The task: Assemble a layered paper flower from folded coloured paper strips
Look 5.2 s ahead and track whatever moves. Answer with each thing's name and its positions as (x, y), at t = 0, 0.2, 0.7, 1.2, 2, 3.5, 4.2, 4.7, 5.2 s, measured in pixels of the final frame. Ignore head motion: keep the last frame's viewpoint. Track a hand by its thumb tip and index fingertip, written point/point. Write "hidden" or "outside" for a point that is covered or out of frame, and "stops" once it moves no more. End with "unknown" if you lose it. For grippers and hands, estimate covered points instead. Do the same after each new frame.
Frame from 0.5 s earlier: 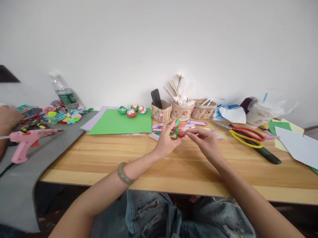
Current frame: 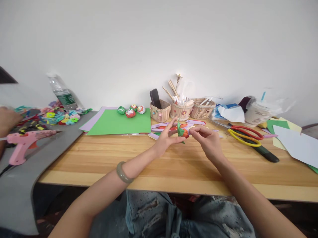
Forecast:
left hand: (185, 138)/(178, 116) (185, 138)/(181, 119) (188, 142)/(180, 121) (186, 142)/(182, 120) (186, 143)/(181, 121) (186, 142)/(181, 122) (186, 145)/(185, 123) (186, 145)/(185, 124) (188, 144)/(181, 123)
right hand: (189, 130)/(189, 135) (189, 131)/(189, 134) (186, 133)/(187, 136) (187, 134)/(186, 137) (185, 135)/(185, 137) (186, 133)/(186, 139) (185, 137)/(185, 138) (184, 137)/(185, 139) (186, 133)/(186, 137)

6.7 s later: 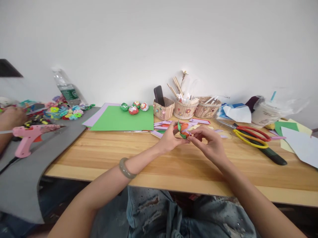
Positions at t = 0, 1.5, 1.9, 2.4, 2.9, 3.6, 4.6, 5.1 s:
left hand: (193, 142)/(184, 126) (180, 123)/(180, 123) (185, 129)/(183, 129) (183, 126)/(183, 128) stops
right hand: (190, 136)/(190, 136) (196, 129)/(189, 124) (193, 131)/(190, 131) (193, 130)/(191, 134) (192, 131)/(192, 135) (193, 129)/(193, 137) stops

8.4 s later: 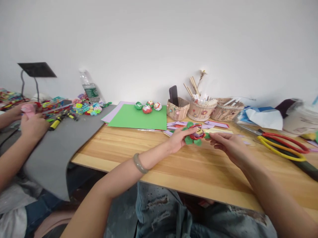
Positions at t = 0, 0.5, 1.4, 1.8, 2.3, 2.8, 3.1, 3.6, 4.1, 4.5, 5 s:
right hand: (208, 134)/(208, 139) (210, 135)/(206, 139) (209, 140)/(208, 144) (211, 140)/(209, 144) (208, 140)/(207, 145) (206, 138)/(205, 132) (204, 140)/(204, 136) (204, 139)/(205, 136) (208, 135)/(206, 135) (211, 133)/(208, 137) (209, 134)/(207, 139)

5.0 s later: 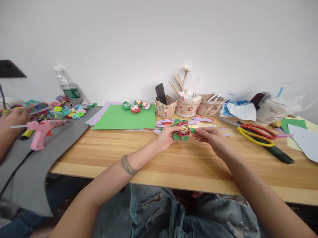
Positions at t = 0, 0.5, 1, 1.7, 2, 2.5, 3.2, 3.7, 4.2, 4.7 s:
layered multicoloured paper flower with green leaves: (183, 130) (182, 131) (182, 131) (183, 131) (183, 132) (184, 132) (184, 135) (185, 135) (184, 135) (192, 134)
left hand: (183, 127)/(185, 126) (185, 129)/(183, 129) (185, 128)/(184, 128) (185, 128)/(185, 129) (185, 129)/(185, 129) (186, 129)/(185, 129) (186, 128)/(186, 133) (188, 129)/(187, 132) (187, 129)/(185, 131) (195, 128)/(192, 130)
right hand: (194, 129)/(193, 134) (191, 131)/(191, 135) (192, 134)/(192, 137) (190, 133)/(188, 134) (188, 134)/(187, 133) (193, 131)/(191, 132) (194, 128)/(195, 138) (193, 131)/(194, 138) (191, 128)/(192, 138) (201, 123)/(199, 133)

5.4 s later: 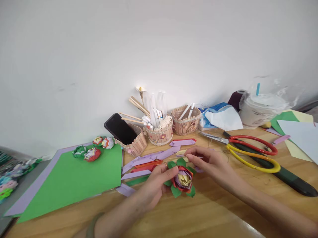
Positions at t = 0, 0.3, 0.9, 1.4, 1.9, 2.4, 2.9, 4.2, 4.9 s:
layered multicoloured paper flower with green leaves: (182, 178) (179, 172) (176, 163) (176, 163) (176, 164) stops
left hand: (180, 166)/(182, 167) (175, 174)/(177, 166) (178, 174)/(170, 148) (174, 174)/(171, 151) (173, 176)/(176, 154) (176, 176)/(175, 153) (172, 178)/(177, 156) (172, 174)/(173, 167) (167, 174)/(171, 166)
right hand: (186, 155)/(186, 162) (190, 165)/(189, 170) (190, 165)/(189, 172) (186, 166)/(182, 170) (182, 169)/(179, 172) (186, 169)/(182, 174) (184, 170)/(183, 177) (183, 167)/(181, 174) (184, 168)/(181, 175)

